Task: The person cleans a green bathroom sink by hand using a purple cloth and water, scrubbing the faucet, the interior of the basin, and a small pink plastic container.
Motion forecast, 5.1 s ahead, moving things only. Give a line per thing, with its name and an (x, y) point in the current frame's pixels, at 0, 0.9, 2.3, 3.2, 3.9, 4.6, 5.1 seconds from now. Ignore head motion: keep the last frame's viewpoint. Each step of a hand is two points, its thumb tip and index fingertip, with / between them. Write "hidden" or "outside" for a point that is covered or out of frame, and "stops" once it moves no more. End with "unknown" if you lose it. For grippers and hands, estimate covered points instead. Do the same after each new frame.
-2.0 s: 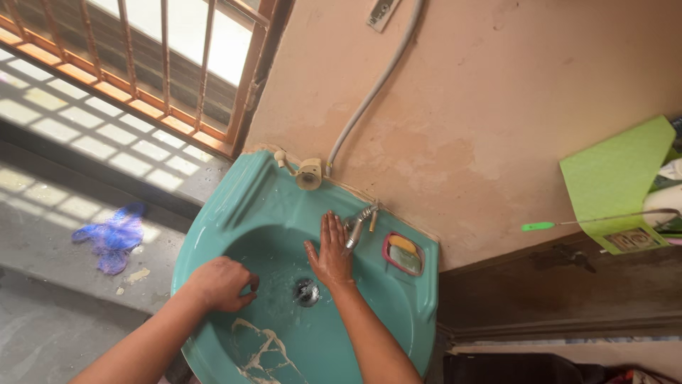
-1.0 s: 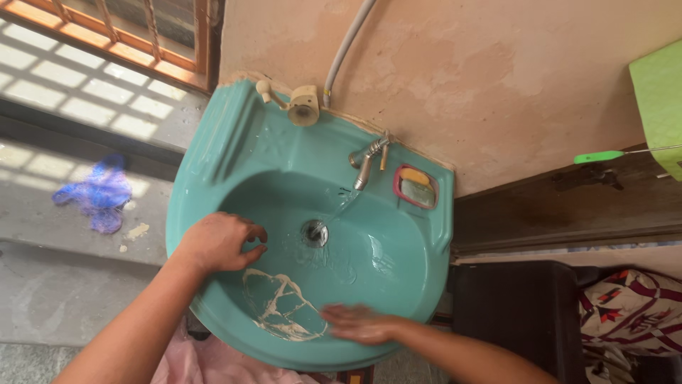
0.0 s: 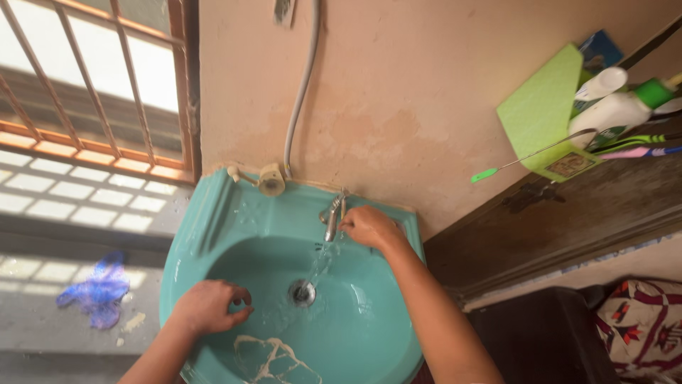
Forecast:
pink plastic soap dish: (389, 238) (389, 238) (389, 238) (389, 238) (389, 238) (382, 239) (354, 279)
pale green soap bar: (391, 243) (391, 243) (391, 243) (391, 243) (391, 243) (386, 244) (362, 282)
larger yellow soap piece: (387, 228) (387, 228) (387, 228) (387, 228) (387, 228) (380, 229) (343, 274)
metal faucet lever: (343, 210) (334, 192) stops
left hand: (246, 314)/(246, 304) (289, 273)/(296, 264) (549, 185)/(601, 148) (230, 320)/(246, 309) (221, 315)/(233, 308) (230, 315)/(237, 303) (335, 287)/(329, 274)
right hand: (346, 227)/(342, 225) (369, 303)/(361, 290) (376, 326)/(368, 321) (368, 336)/(366, 333) (359, 337)/(358, 331) (359, 246)/(367, 237) (347, 313)/(350, 307)

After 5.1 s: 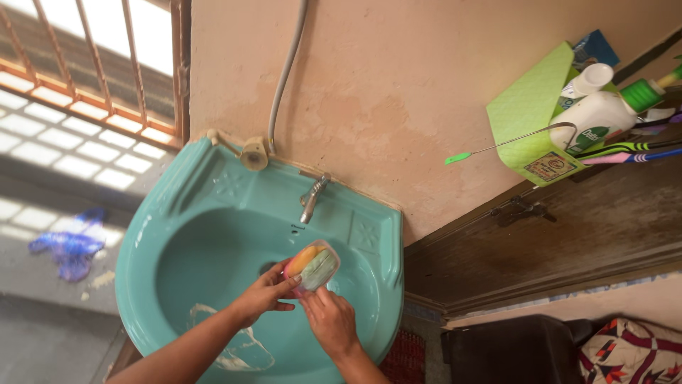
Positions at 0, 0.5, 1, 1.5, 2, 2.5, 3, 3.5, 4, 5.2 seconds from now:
pink plastic soap dish: (311, 267) (292, 298) (296, 299) (296, 288) (282, 301) (287, 286) (282, 289) (290, 287) (279, 297) (0, 327)
pale green soap bar: (319, 270) (297, 304) (304, 296) (356, 230) stops
larger yellow soap piece: (302, 260) (292, 283) (289, 281) (287, 278) (281, 296) (364, 224) (357, 220) stops
thin yellow soap sliver: hidden hidden hidden (310, 276) (304, 279) (299, 281) (292, 276) (361, 236) hidden hidden
left hand: (295, 273)/(294, 261) (280, 291)/(286, 278) (280, 284)/(290, 277) (272, 278)/(283, 270) (272, 282)/(284, 277) (266, 278)/(274, 269) (270, 285)/(276, 271) (267, 281)/(273, 268) (270, 287)/(278, 273) outside
right hand: (303, 301)/(306, 295) (292, 323)/(296, 292) (304, 304)/(295, 285) (360, 243)/(359, 223) (289, 304)/(282, 286) (373, 234)/(369, 221) (298, 284)/(302, 282) (358, 236)/(360, 221) (277, 300)/(280, 295) (66, 274)/(68, 269)

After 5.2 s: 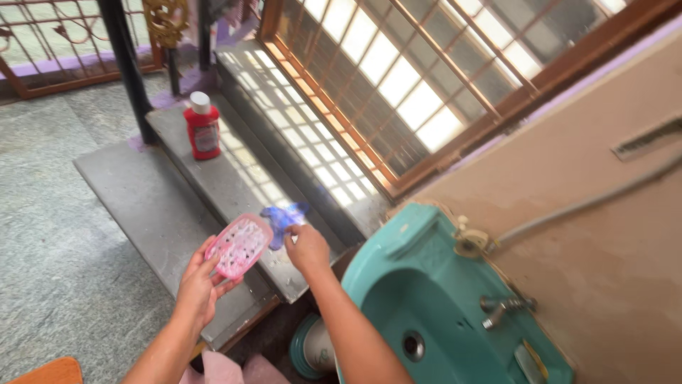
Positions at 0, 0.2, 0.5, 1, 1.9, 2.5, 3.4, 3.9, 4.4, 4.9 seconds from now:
pink plastic soap dish: (239, 246) (197, 271) (120, 310) (286, 235) (420, 351) (430, 346) (414, 344) (424, 348) (431, 344) (423, 357)
purple mesh scrubbing cloth: (283, 221) (283, 221) (279, 225) (335, 211) (412, 343) (421, 336) (428, 355) outside outside outside
left hand: (215, 256)/(216, 240) (174, 279)/(175, 263) (158, 286)/(160, 277) (265, 214)/(280, 210) (420, 320)/(430, 331) (426, 314)/(435, 325) (424, 315)/(434, 331) (426, 317)/(433, 334) (429, 323)/(437, 324) (427, 342)/(435, 344)
right hand: (288, 237)/(288, 233) (270, 239)/(284, 216) (264, 235)/(269, 221) (339, 237)/(340, 225) (403, 350)/(420, 335) (397, 367)/(407, 337) (423, 364)/(439, 336) (407, 364)/(409, 334) (406, 377)/(415, 359) outside/(427, 379)

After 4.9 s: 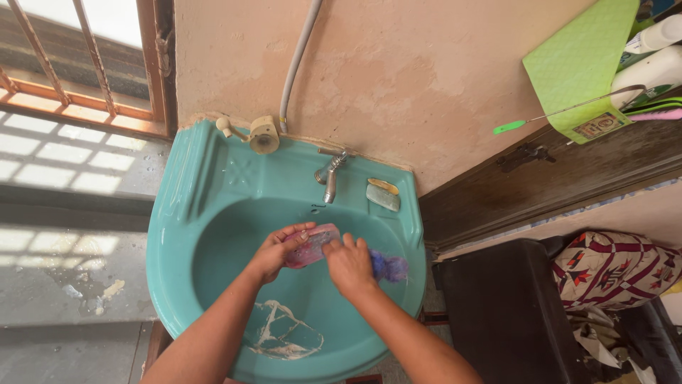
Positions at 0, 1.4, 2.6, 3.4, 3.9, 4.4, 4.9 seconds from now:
pink plastic soap dish: (311, 245) (312, 238) (325, 236) (307, 257) (304, 265) (309, 244) (307, 256)
purple mesh scrubbing cloth: (382, 266) (351, 253) (298, 253) (322, 257) (315, 268) (319, 273) (357, 243)
left hand: (304, 234)/(313, 226) (297, 226)/(309, 218) (297, 249)/(311, 221) (301, 251)/(314, 240) (301, 251)/(314, 240) (292, 238)/(308, 220) (290, 249)/(309, 235)
right hand: (334, 258)/(327, 253) (316, 254)/(296, 238) (309, 255)/(296, 224) (326, 233)/(328, 233) (320, 236)/(320, 233) (327, 252)/(323, 247) (334, 263)/(314, 243)

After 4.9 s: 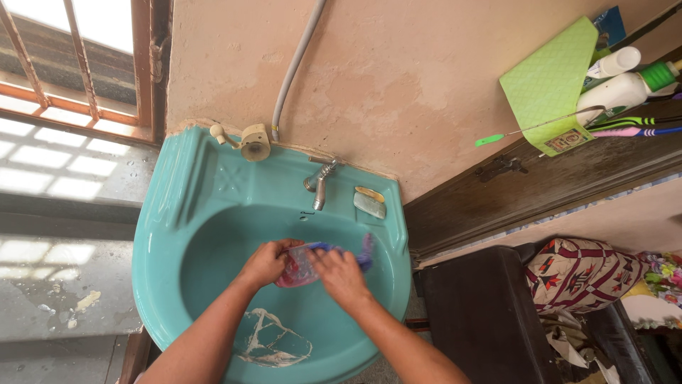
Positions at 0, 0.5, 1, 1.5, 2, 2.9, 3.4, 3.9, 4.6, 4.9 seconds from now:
pink plastic soap dish: (297, 267) (306, 249) (301, 253) (301, 255) (299, 258) (301, 252) (307, 263) (296, 264) (322, 254) (313, 249)
purple mesh scrubbing cloth: (346, 253) (300, 291) (323, 241) (320, 242) (337, 256) (308, 283) (332, 278) (317, 263) (348, 273) (366, 254)
left hand: (281, 260)/(299, 246) (280, 248)/(297, 230) (285, 247)/(301, 229) (292, 245)/(303, 232) (285, 254)/(302, 236) (285, 240)/(296, 231) (286, 238)/(291, 254) (280, 233)/(303, 249) (286, 236)/(315, 233) (299, 246)/(302, 232)
right hand: (324, 274)/(304, 253) (305, 285)/(292, 267) (309, 268)/(317, 238) (315, 270)/(310, 242) (326, 257)/(322, 242) (301, 287)/(295, 243) (316, 281)/(309, 258) (318, 273)/(310, 248) (355, 292)/(338, 286) (376, 272)/(358, 256)

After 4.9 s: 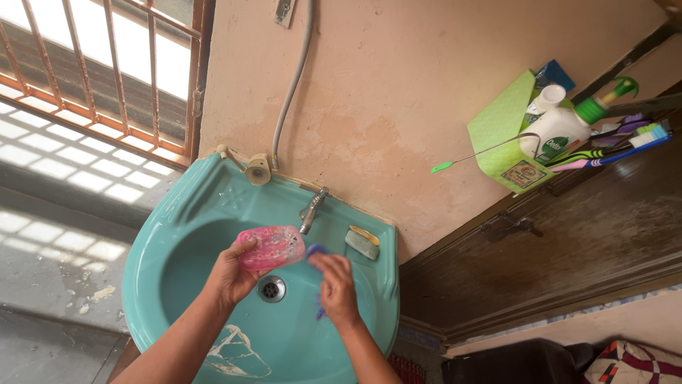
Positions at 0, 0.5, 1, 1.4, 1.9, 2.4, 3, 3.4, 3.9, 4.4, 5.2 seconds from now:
pink plastic soap dish: (271, 247) (283, 264) (270, 255) (264, 257) (257, 261) (245, 260) (252, 259) (250, 256) stops
purple mesh scrubbing cloth: (318, 261) (311, 270) (290, 255) (291, 279) (256, 298) (277, 285) (245, 294) (250, 299) (240, 325) (233, 313) (243, 294)
left hand: (255, 239)/(266, 232) (273, 256)/(275, 247) (249, 238)/(262, 245) (241, 239)/(253, 245) (238, 229)/(265, 231) (235, 221)/(273, 235) (241, 220)/(277, 237) (249, 230)/(270, 229) (246, 244)/(276, 234) (247, 235)/(277, 232) (258, 236)/(278, 230)
right hand: (327, 283)/(307, 260) (316, 259)/(307, 229) (294, 253)/(303, 229) (290, 258)/(307, 231) (256, 303)/(241, 269) (249, 267)/(258, 242) (243, 285)/(233, 270) (259, 260)/(259, 244) (240, 286)/(239, 278) (235, 281)/(237, 276) (266, 251)/(268, 249)

